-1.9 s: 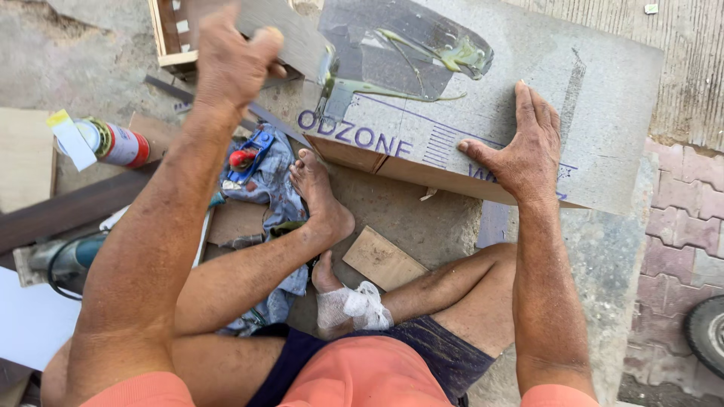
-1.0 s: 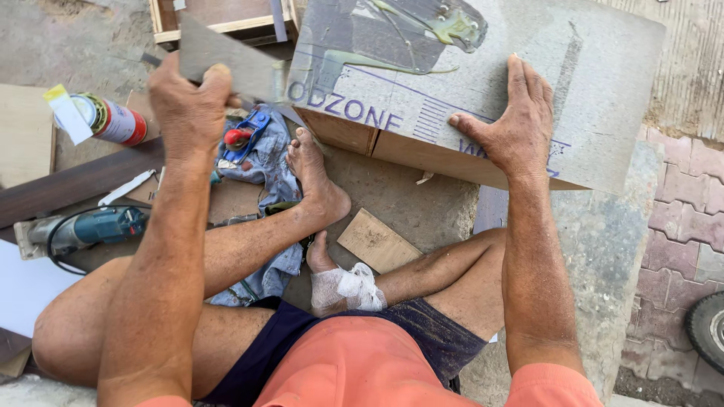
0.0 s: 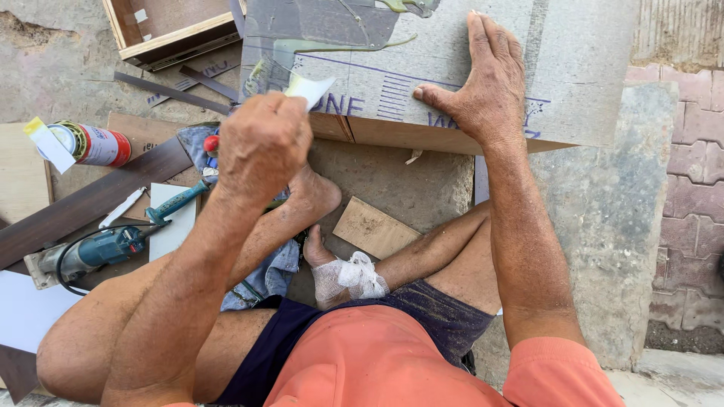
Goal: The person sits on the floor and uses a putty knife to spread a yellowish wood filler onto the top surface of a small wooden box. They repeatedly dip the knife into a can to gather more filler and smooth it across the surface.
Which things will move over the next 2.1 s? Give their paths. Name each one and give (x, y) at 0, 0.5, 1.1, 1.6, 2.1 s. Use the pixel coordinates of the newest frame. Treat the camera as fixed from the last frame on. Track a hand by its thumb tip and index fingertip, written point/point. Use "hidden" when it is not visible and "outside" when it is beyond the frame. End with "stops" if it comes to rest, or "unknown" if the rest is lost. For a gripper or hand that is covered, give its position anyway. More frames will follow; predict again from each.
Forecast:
flat grey and white laminate spreader: (305, 90) (305, 96) (315, 88) (326, 69) (317, 140)
left hand: (296, 105)/(288, 125) (293, 96)/(282, 103) (299, 101)/(301, 101) (298, 74)/(313, 66) (291, 135)/(301, 135)

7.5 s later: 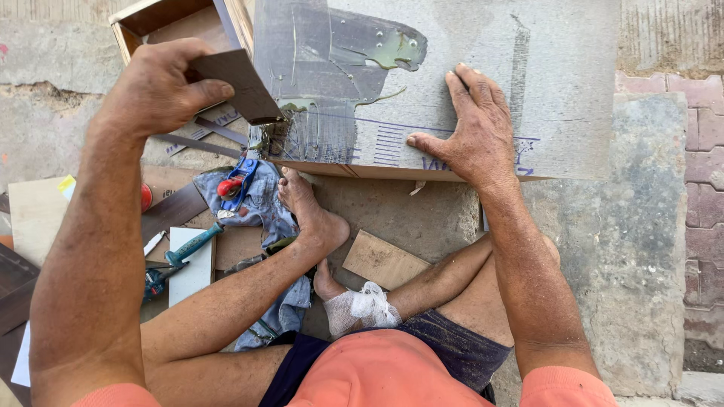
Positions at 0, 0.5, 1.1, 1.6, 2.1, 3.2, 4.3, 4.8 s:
flat grey and white laminate spreader: (240, 83) (236, 54) (231, 15) (206, 133) (229, 43) hidden outside outside
right hand: (406, 142)/(451, 76) (407, 150)/(450, 82) (406, 148)/(450, 77) (404, 140)/(448, 76) (397, 138)/(440, 76) (384, 142)/(422, 83) stops

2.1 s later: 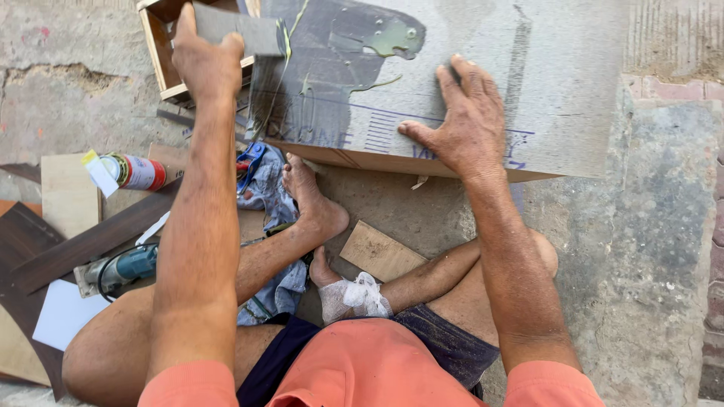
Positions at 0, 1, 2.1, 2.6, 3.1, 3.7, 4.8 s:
flat grey and white laminate spreader: (241, 32) hidden outside outside outside (347, 25) outside
right hand: (397, 131)/(443, 70) (384, 133)/(425, 77) (385, 131)/(429, 73) (389, 132)/(429, 76) (389, 132)/(429, 76) (389, 133)/(426, 85) (386, 134)/(422, 88)

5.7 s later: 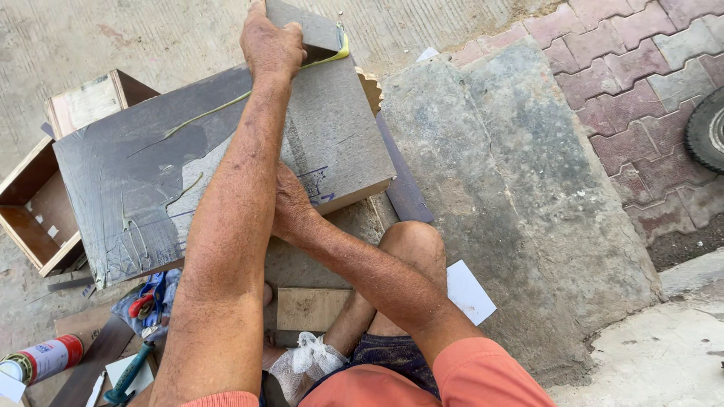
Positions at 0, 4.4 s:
flat grey and white laminate spreader: (308, 29) (171, 72)
left hand: (295, 10)/outside (121, 80)/(97, 63)
right hand: (235, 192)/(241, 157) (227, 218)/(236, 169)

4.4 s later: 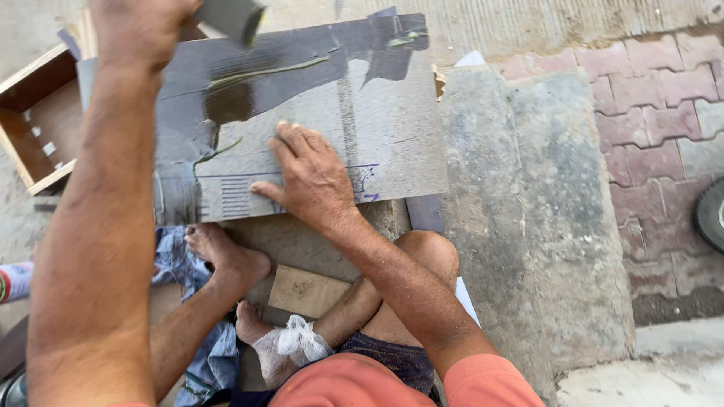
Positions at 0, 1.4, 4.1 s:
flat grey and white laminate spreader: (230, 17) (79, 126) (449, 81)
left hand: (175, 12)/outside (68, 126)/(36, 108) (437, 74)/(439, 72)
right hand: (254, 191)/(275, 141) (263, 178)/(283, 141) (271, 206)/(269, 182)

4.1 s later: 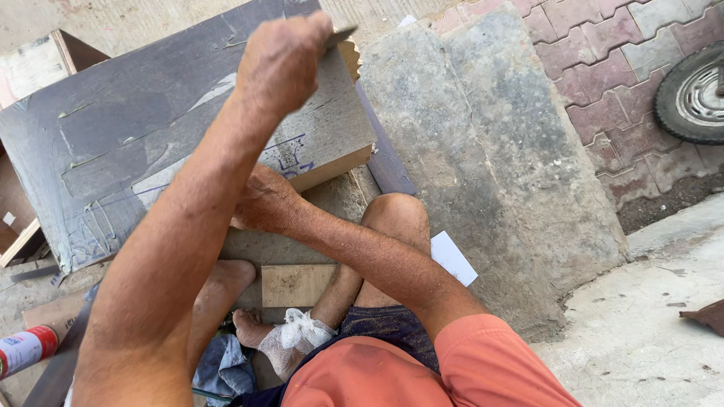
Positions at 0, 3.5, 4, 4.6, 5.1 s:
flat grey and white laminate spreader: (337, 37) hidden (334, 68) (333, 70) (268, 97)
right hand: (221, 207)/(211, 185) (217, 223)/(205, 182) (215, 224)/(209, 190) (220, 222)/(211, 187) (223, 222)/(211, 185)

